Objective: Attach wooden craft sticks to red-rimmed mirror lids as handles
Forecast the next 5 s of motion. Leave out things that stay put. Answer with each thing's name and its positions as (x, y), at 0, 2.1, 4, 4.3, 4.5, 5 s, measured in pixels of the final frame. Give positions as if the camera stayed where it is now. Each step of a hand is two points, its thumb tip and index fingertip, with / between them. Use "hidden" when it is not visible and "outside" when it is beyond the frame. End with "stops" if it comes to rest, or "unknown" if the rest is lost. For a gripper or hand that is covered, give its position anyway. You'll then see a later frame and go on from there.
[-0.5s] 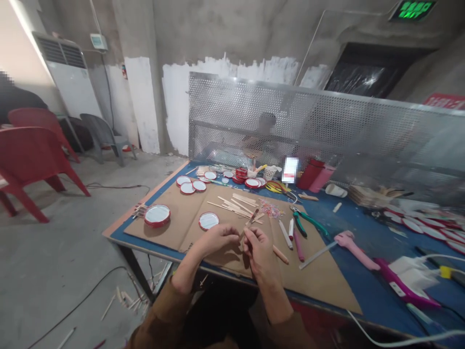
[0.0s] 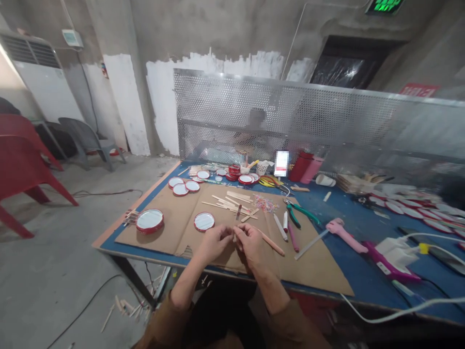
pink hot glue gun: (343, 234) (343, 234) (363, 244) (346, 247) (294, 256) (261, 247)
left hand: (244, 237)/(246, 238) (249, 247)/(255, 245) (251, 247)/(252, 248) (252, 248)/(252, 248) stops
right hand: (248, 227)/(247, 235) (239, 188)/(235, 181) (364, 248)/(372, 245) (354, 247)/(344, 244) (302, 252)/(294, 252) (266, 242)/(266, 247)

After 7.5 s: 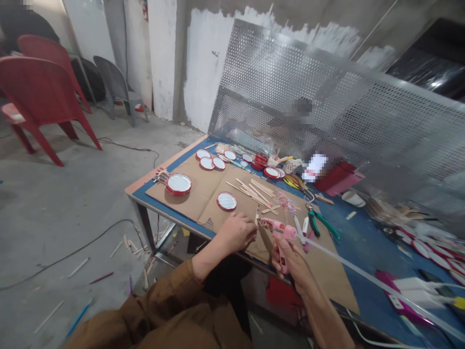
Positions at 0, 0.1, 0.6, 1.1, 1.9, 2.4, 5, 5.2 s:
left hand: (268, 238)/(268, 234) (268, 237)/(268, 234) (267, 234)/(265, 237) (267, 234)/(264, 240) (267, 234)/(262, 239) (266, 234)/(264, 239) (256, 222)/(259, 224) (256, 222)/(259, 223)
right hand: (286, 234)/(287, 246) (287, 235)/(287, 248) (289, 239)/(289, 253) (289, 240)/(290, 255) (290, 244)/(290, 264) (288, 245)/(290, 259) unknown

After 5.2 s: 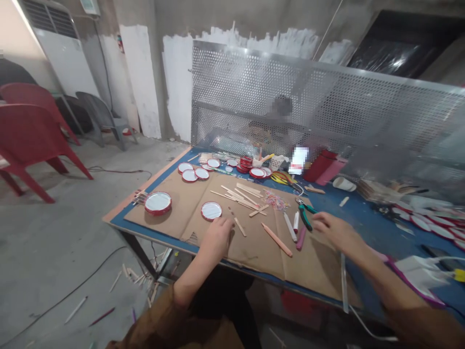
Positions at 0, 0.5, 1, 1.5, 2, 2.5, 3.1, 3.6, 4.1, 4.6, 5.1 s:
red-rimmed round mirror lid: (211, 210) (211, 210) (211, 210) (215, 209) (218, 218) (231, 226) (230, 231) (250, 234) (249, 231) stops
left hand: (243, 230)/(247, 230) (244, 224)/(247, 227) (248, 224)/(250, 222) (228, 211)/(230, 204) (224, 210)/(225, 202) (242, 230)/(236, 218) (242, 248)/(237, 223) (246, 246)/(242, 227) (259, 243)/(253, 221) stops

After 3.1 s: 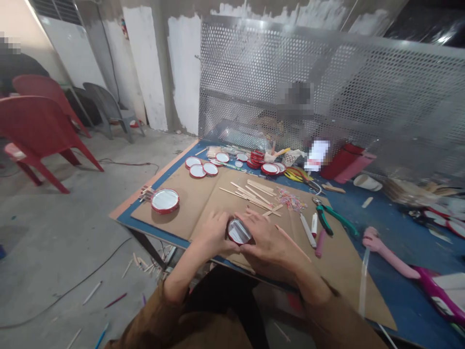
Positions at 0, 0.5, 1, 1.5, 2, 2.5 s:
red-rimmed round mirror lid: (239, 231) (262, 236) (259, 232) (257, 232) stops
flat wooden craft stick handle: (252, 228) (252, 228) (252, 228) (252, 228) (252, 228) (252, 211)
left hand: (253, 251)/(247, 223) (257, 250)/(253, 229) (272, 247)/(264, 222) (272, 250)/(264, 224) (271, 249)/(264, 225) (266, 240)/(260, 222)
right hand: (252, 244)/(246, 218) (272, 244)/(275, 214) (269, 241)/(277, 213) (263, 242)/(274, 213) (265, 240)/(272, 214) (265, 239)/(267, 221)

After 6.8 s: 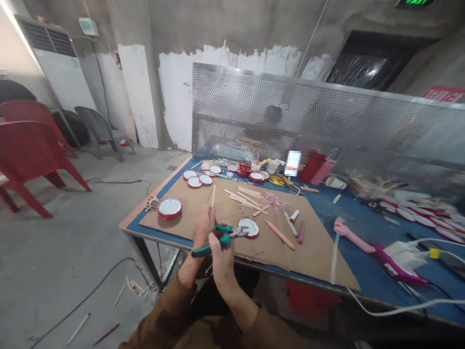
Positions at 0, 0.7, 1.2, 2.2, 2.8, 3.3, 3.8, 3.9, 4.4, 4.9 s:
green-handled cutting pliers: (221, 238) (265, 247) (260, 246) (258, 246) (258, 247) (250, 248) (238, 273) (237, 273) (242, 269) (242, 271)
thin wooden stick: hidden (237, 213) (241, 217) (242, 219) (242, 220) (234, 225) (238, 241) stops
right hand: (224, 233)/(230, 223) (267, 241)/(270, 243) (262, 239)/(263, 238) (263, 242)/(258, 238) (263, 243)/(258, 238) (256, 249)/(256, 244) (243, 267)/(247, 259) (244, 269)/(246, 261) (245, 284)/(246, 270) (247, 285)/(247, 270)

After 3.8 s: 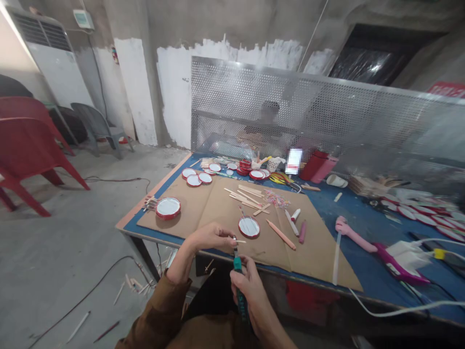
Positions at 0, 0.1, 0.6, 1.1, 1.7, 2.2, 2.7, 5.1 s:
green-handled cutting pliers: (238, 274) (238, 274) (243, 270) (242, 273) (242, 274) (241, 278) (240, 273) (266, 222)
left hand: (251, 246)/(250, 248) (251, 245)/(250, 248) (252, 248)/(251, 244) (246, 240)/(242, 245) (246, 243)/(243, 247) (245, 242)/(241, 251) (244, 237)/(239, 246) unknown
right hand: (244, 268)/(247, 259) (244, 271)/(247, 262) (245, 286)/(246, 271) (248, 287)/(247, 271) (247, 288)/(246, 279) (251, 289)/(244, 270) (250, 284)/(243, 266) (277, 225)/(268, 225)

